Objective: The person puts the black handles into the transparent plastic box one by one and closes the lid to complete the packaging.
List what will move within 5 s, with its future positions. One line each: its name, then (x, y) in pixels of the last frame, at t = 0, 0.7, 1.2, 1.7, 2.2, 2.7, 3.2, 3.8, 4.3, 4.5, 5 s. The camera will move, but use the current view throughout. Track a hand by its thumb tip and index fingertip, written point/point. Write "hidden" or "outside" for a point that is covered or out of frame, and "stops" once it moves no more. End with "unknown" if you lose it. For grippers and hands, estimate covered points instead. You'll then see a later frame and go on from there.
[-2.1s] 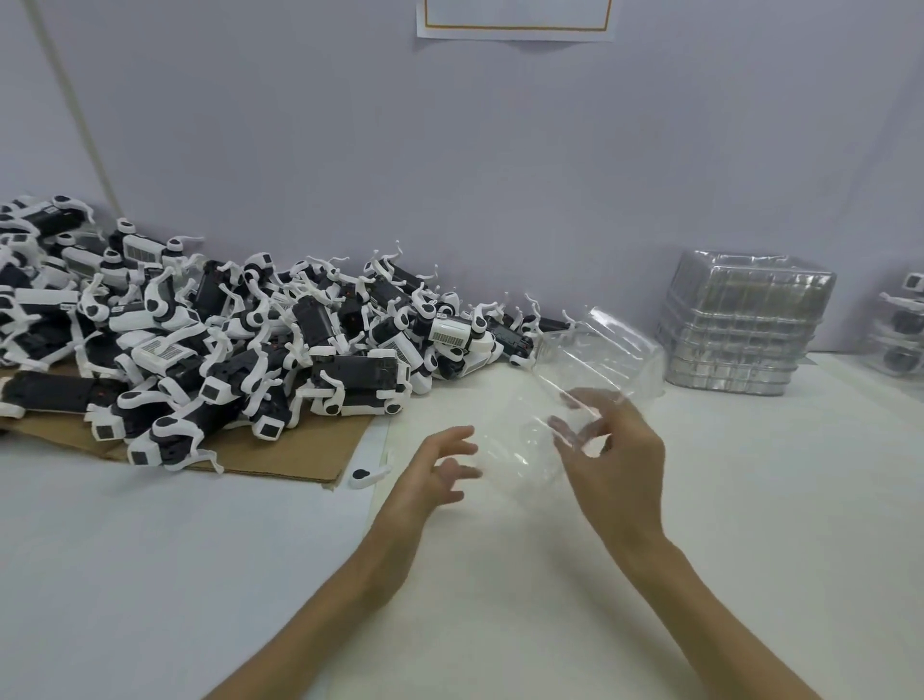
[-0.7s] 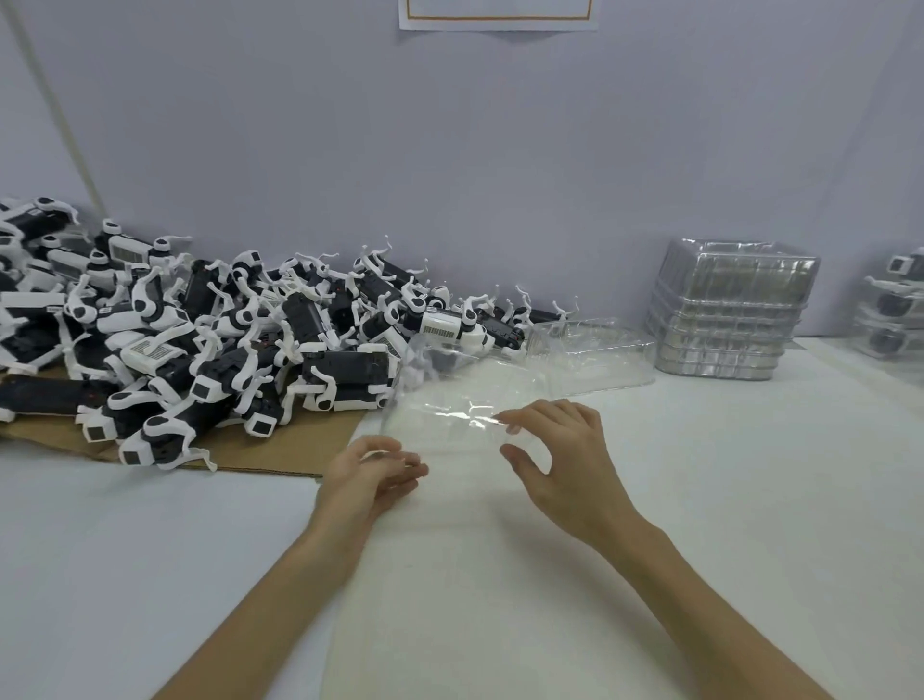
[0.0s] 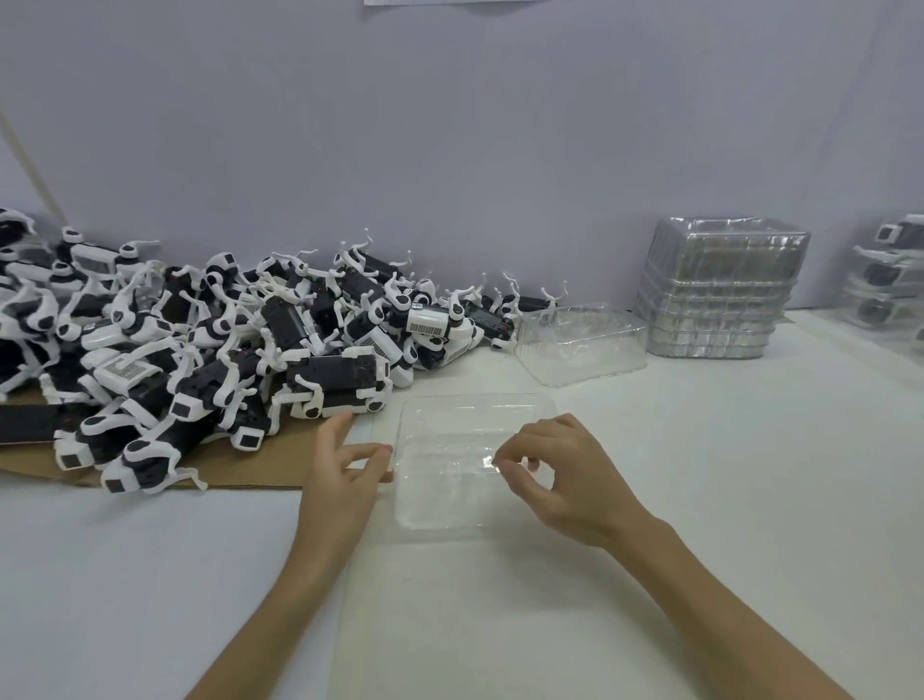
clear plastic tray: (474, 462) (482, 472) (482, 472) (482, 472) (503, 469) (508, 474) (511, 487) (509, 474) (492, 429) (488, 437) (487, 436)
black and white robot dog toy: (336, 378) (333, 375) (481, 397) (599, 357) (514, 399) (521, 434) (520, 447) (512, 442) (495, 414) stops
left hand: (382, 446)/(354, 406) (334, 377)/(345, 381) (483, 419)/(499, 444) (423, 426)/(400, 390) (433, 439)/(430, 407) (432, 439)/(435, 406) (441, 434)/(443, 412) (454, 455)/(448, 428) (451, 462)/(421, 395) (442, 466)/(415, 385) (457, 442)/(410, 393)
right hand: (504, 459)/(501, 474) (525, 429)/(515, 457) (474, 460)/(501, 383) (587, 380)/(608, 333) (533, 427)/(527, 371) (544, 448)/(522, 426) (542, 444)/(520, 432) (557, 420)/(562, 396) (549, 423)/(562, 368) (547, 432)/(537, 407) (546, 429)/(554, 369)

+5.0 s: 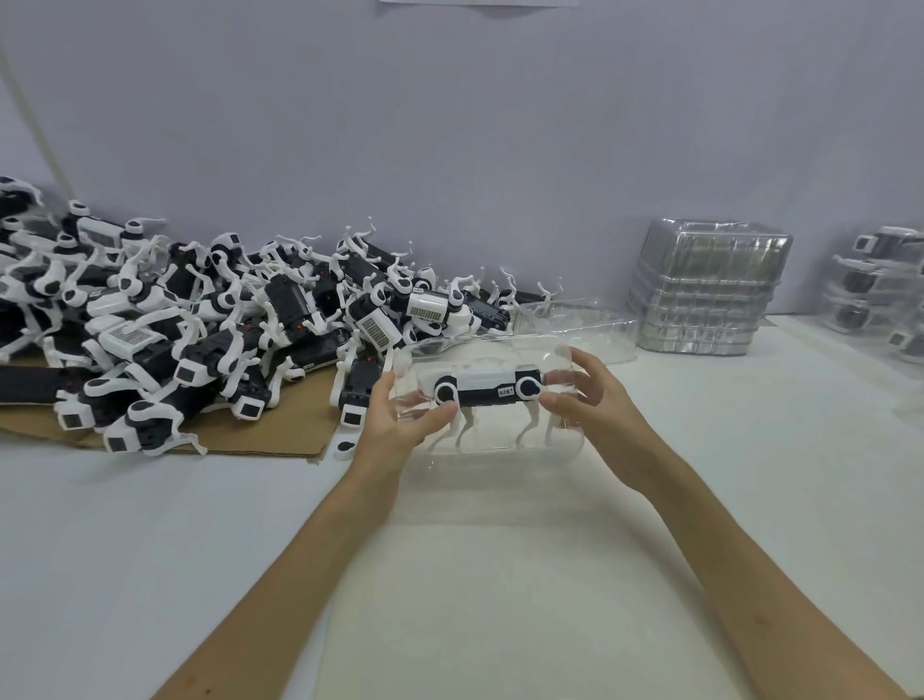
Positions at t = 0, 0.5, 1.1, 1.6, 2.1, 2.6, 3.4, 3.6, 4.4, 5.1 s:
clear plastic tray: (488, 395) (491, 393) (479, 418) (475, 416) (487, 431) (493, 441) (567, 422) (619, 424) (828, 358) (828, 358)
clear plastic tray: (575, 329) (575, 329) (575, 329) (575, 329) (575, 329) (575, 329) (575, 329) (575, 329) (567, 334) (492, 367)
black and white robot dog toy: (488, 387) (491, 388) (477, 403) (481, 402) (481, 408) (489, 420) (560, 402) (613, 403) (841, 356) (841, 356)
left hand: (457, 408)/(411, 367) (462, 399)/(402, 361) (429, 387)/(408, 371) (451, 391)/(420, 376) (435, 394)/(419, 379) (429, 403)/(419, 389) (377, 403)/(409, 402) (389, 404)/(412, 404) (410, 409)/(429, 405) (461, 401)/(473, 398)
right hand: (542, 397)/(550, 348) (536, 385)/(556, 346) (529, 386)/(528, 392) (491, 429)/(537, 414) (524, 371)/(517, 379) (507, 407)/(497, 420) (417, 402)/(435, 373) (478, 399)/(494, 372) (568, 358)/(571, 311) (496, 353)/(503, 331)

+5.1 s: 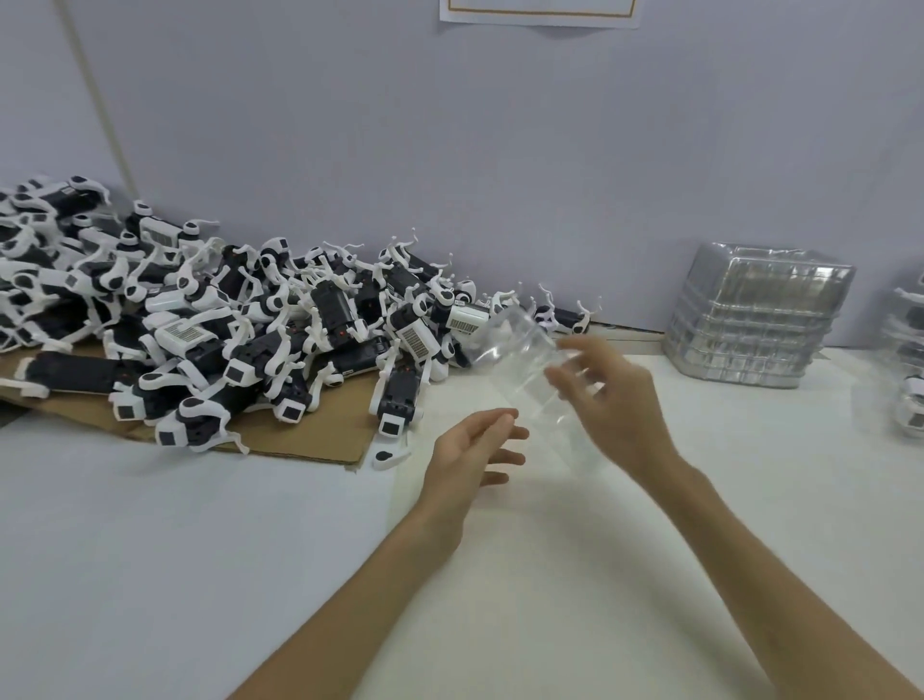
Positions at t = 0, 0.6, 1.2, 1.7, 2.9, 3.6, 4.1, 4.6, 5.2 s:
clear plastic tray: (541, 387) (524, 389) (536, 384) (504, 364) (444, 395) (488, 386) (577, 485) (558, 499) (577, 435)
clear plastic tray: hidden hidden hidden (574, 377) (619, 408) (637, 363) stops
left hand: (507, 419)/(517, 417) (509, 423)/(518, 425) (506, 416)/(517, 420) (485, 417)/(503, 420) (413, 419)/(417, 419) (443, 425)/(449, 426) (460, 399)/(487, 422) (504, 441)/(497, 412) (445, 425)/(425, 386)
right hand: (545, 373)/(553, 350) (539, 418)/(536, 407) (572, 391)/(572, 385) (612, 372)/(616, 361) (632, 416)/(627, 382) (561, 395)/(562, 376) (608, 429)/(583, 409) (629, 376)/(594, 377) (646, 403)/(623, 383)

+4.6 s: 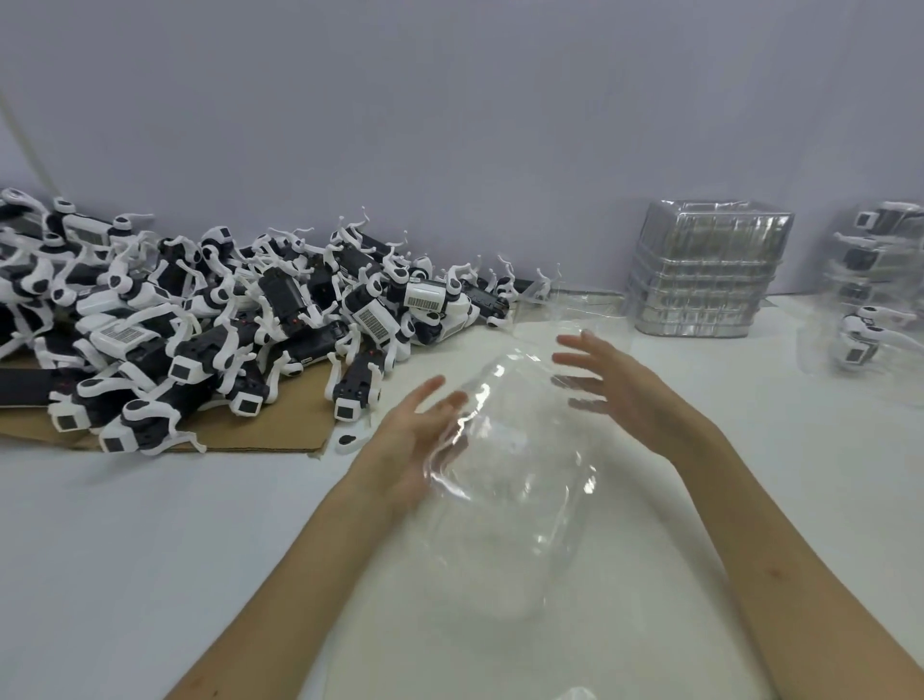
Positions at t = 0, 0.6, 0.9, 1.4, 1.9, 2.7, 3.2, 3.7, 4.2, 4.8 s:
clear plastic tray: (517, 462) (534, 399) (520, 449) (519, 452) (519, 452) (552, 459) (514, 414) (509, 428) (498, 443) (505, 444)
black and white robot dog toy: (355, 381) (355, 381) (355, 381) (392, 375) (445, 357) (570, 296) (530, 340) (505, 384) (505, 398) (509, 411)
left hand: (462, 412)/(456, 385) (405, 402)/(380, 366) (402, 395)/(366, 344) (358, 366)/(379, 365) (377, 353)/(408, 338) (486, 415)/(474, 401) (434, 382)/(440, 359) (427, 382)/(452, 370) (429, 388)/(428, 360) (436, 417)/(463, 398)
right hand: (580, 336)/(550, 341) (601, 362)/(577, 345) (566, 390)/(542, 382) (561, 386)/(540, 384) (515, 384)/(507, 301) (575, 325)/(576, 292) (548, 360)/(549, 327) (523, 380)/(520, 352) (524, 387)/(518, 370) (525, 386)/(518, 381)

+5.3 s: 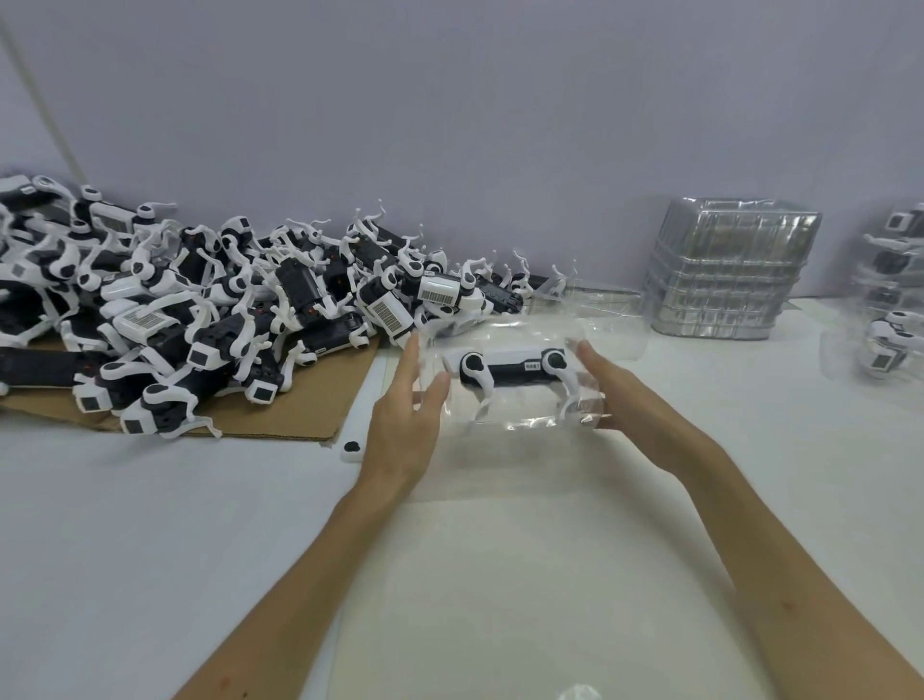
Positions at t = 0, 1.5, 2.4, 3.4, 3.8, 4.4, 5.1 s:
clear plastic tray: (508, 375) (501, 371) (470, 380) (505, 412) (516, 429) (577, 425) (848, 403)
black and white robot dog toy: (513, 369) (499, 358) (475, 375) (505, 390) (525, 405) (572, 404) (849, 389)
left hand: (449, 369)/(422, 325) (477, 387)/(436, 348) (472, 382)/(421, 374) (443, 367)/(378, 347) (463, 393)/(448, 368) (379, 373)/(394, 357) (429, 394)/(446, 379)
right hand: (573, 336)/(552, 340) (549, 358)/(569, 309) (479, 417)/(492, 386) (528, 381)/(523, 388) (536, 381)/(523, 392) (411, 391)/(436, 372) (627, 405)/(608, 395)

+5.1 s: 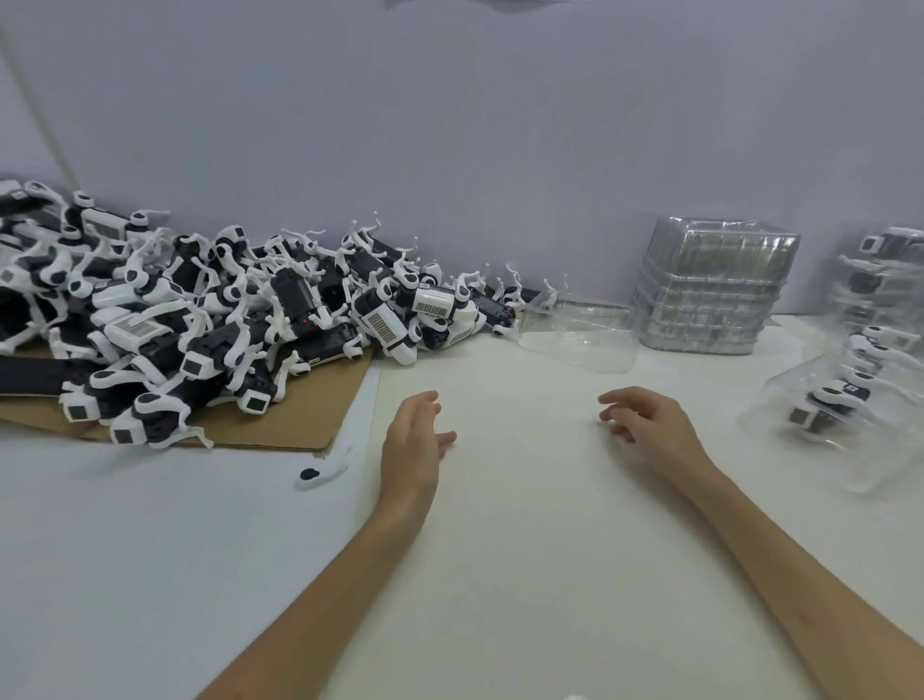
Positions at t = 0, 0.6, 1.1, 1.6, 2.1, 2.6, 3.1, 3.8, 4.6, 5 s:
clear plastic tray: (576, 335) (568, 328) (541, 299) (490, 356) (489, 385) (496, 384) (504, 362) (517, 466) (463, 442) (491, 450)
black and white robot dog toy: (435, 305) (435, 305) (435, 305) (435, 305) (435, 305) (435, 305) (435, 305) (435, 305) (429, 304) (477, 253)
left hand: (424, 405)/(441, 391) (507, 477)/(503, 433) (493, 431)/(504, 428) (384, 363)/(427, 370) (429, 372)/(447, 378) (443, 386)/(439, 385) (440, 384)/(442, 381) (452, 415)/(443, 375) (430, 403)/(443, 386) (430, 406)/(443, 384)
right hand: (617, 417)/(599, 407) (577, 349)/(591, 314) (567, 310)/(571, 306) (527, 420)/(509, 388) (561, 409)/(523, 397) (554, 376)/(535, 351) (554, 380)/(557, 362) (561, 416)/(539, 401) (438, 291)/(455, 298) (471, 242)/(496, 214)

